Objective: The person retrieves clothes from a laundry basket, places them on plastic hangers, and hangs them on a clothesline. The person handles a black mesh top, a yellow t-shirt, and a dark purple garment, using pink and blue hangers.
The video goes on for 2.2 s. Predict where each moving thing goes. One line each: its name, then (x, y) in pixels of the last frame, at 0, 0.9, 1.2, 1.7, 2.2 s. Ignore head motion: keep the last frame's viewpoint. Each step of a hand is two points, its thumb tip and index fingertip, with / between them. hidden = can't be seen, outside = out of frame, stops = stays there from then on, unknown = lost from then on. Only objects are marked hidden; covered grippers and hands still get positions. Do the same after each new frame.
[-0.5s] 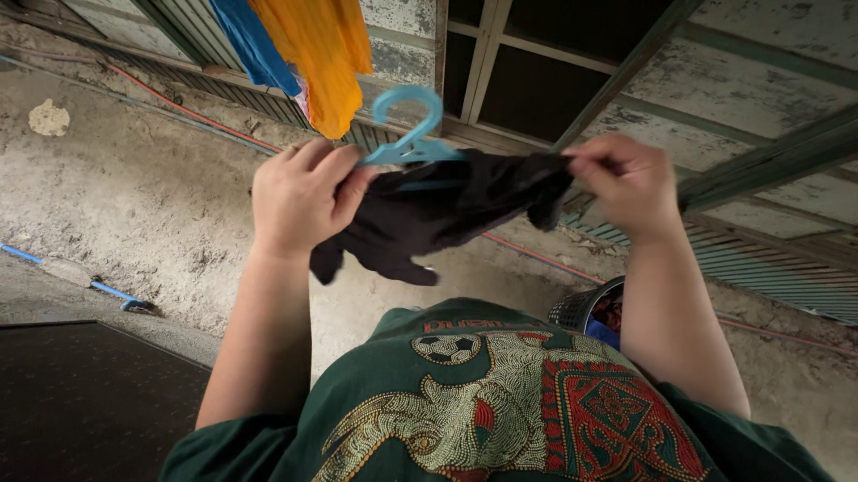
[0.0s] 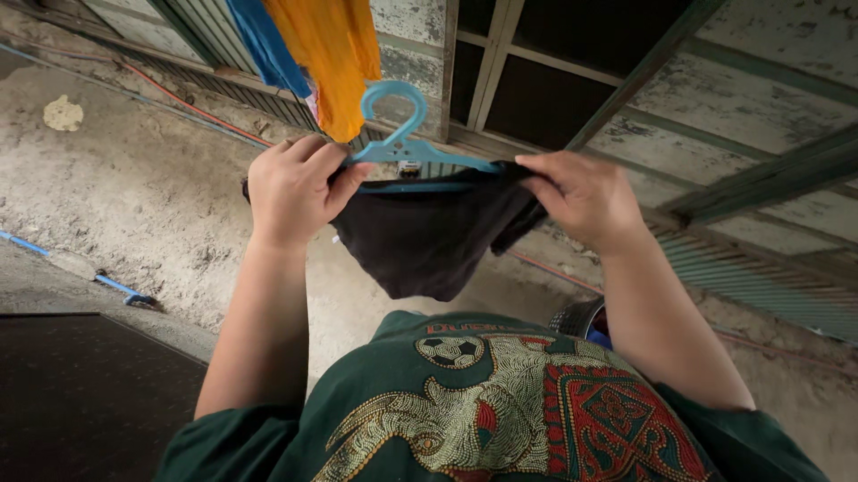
dark purple garment: (429, 234) (448, 251) (479, 252) (276, 148) (186, 58)
light blue plastic hanger: (406, 151) (451, 157) (443, 136) outside outside
left hand: (370, 163)/(340, 162) (405, 184)/(369, 144) (412, 193)/(388, 161) (151, 96)/(185, 35) (155, 51)/(151, 25)
right hand: (530, 185)/(527, 159) (504, 192)/(493, 182) (488, 178)/(467, 174) outside outside

